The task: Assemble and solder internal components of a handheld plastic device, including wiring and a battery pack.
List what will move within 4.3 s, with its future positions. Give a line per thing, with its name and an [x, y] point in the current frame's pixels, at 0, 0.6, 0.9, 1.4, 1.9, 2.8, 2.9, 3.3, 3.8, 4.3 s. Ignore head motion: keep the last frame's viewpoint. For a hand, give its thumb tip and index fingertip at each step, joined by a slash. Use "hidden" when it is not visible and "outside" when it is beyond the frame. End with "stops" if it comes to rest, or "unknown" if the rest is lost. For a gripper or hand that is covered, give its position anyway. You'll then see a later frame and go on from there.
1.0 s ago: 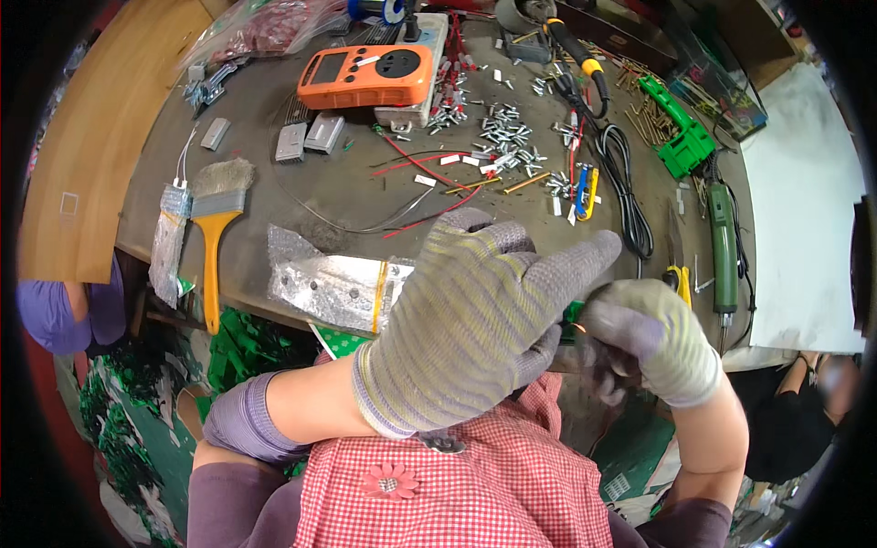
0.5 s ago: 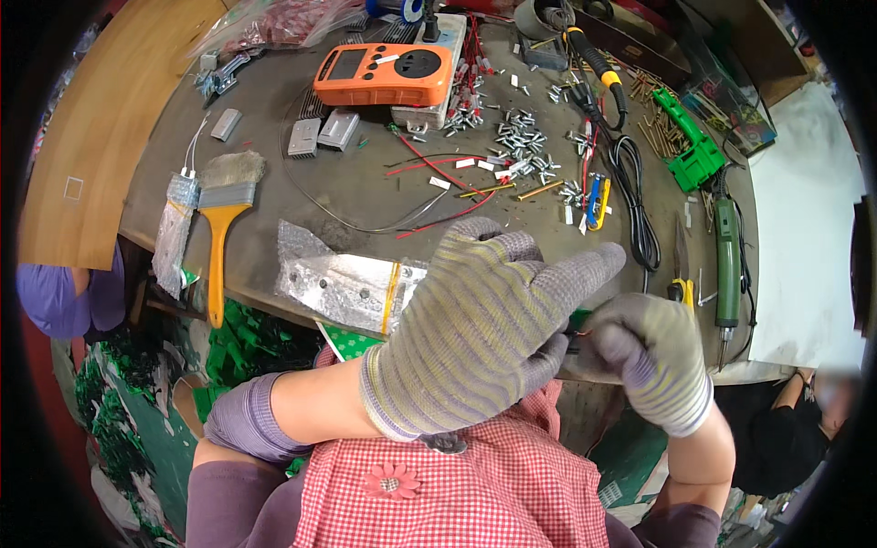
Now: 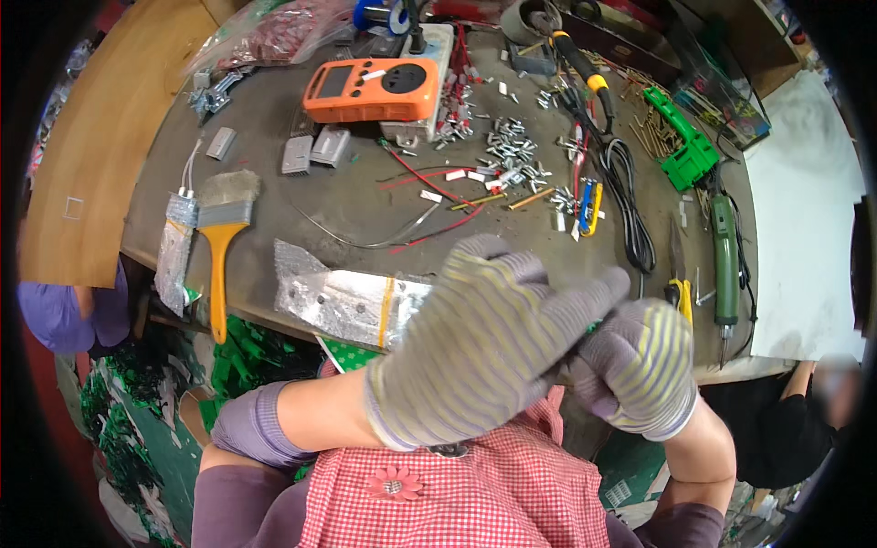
black and yellow soldering iron: [578, 60] [582, 61] [757, 158] [699, 326] [693, 318] [646, 284] [642, 280] [642, 276] [700, 237] [629, 248]
thin silver solder wire: [349, 244] [432, 217] [419, 227] [387, 251] [383, 251] [309, 227] [307, 226] [308, 225] [328, 240] [349, 254]
left hand: [544, 360]/[614, 271] [416, 228]/[401, 224] [419, 257]/[422, 231] [502, 363]/[524, 357] [503, 346]/[526, 336] [436, 306]/[443, 291] [442, 307]/[446, 291] [434, 297]/[446, 286] [450, 387]/[471, 374] [460, 364]/[476, 357]
right hand: [571, 372]/[585, 354] [576, 71]/[557, 37] [791, 168]/[768, 143] [746, 310]/[726, 288] [748, 304]/[725, 283] [726, 266]/[690, 246] [724, 263]/[683, 255] [725, 262]/[683, 248] [758, 187]/[719, 184] [678, 161]/[641, 183]

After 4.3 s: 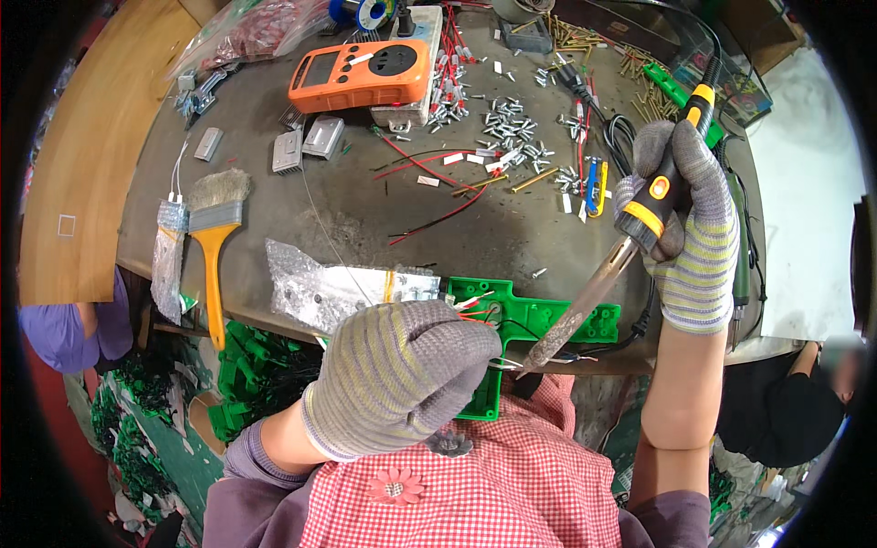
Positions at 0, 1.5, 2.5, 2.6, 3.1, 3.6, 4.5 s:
black and yellow soldering iron: [641, 223] [575, 30] stops
thin silver solder wire: [336, 249] [255, 239] stops
white sleeved wire: [507, 364] [507, 364] [521, 343] [524, 342] [539, 337] [550, 335] hidden
left hand: [463, 358]/[480, 351] [399, 360]/[406, 336] [487, 366]/[489, 348] [486, 365]/[491, 348] [495, 375]/[492, 349] [502, 366]/[500, 346] [529, 370]/[552, 314]
right hand: [685, 127]/[646, 152] [655, 244]/[664, 232] [585, 370]/[601, 349] [584, 373]/[600, 356] [549, 365]/[565, 339] [551, 360]/[569, 341] [555, 376]/[576, 350]

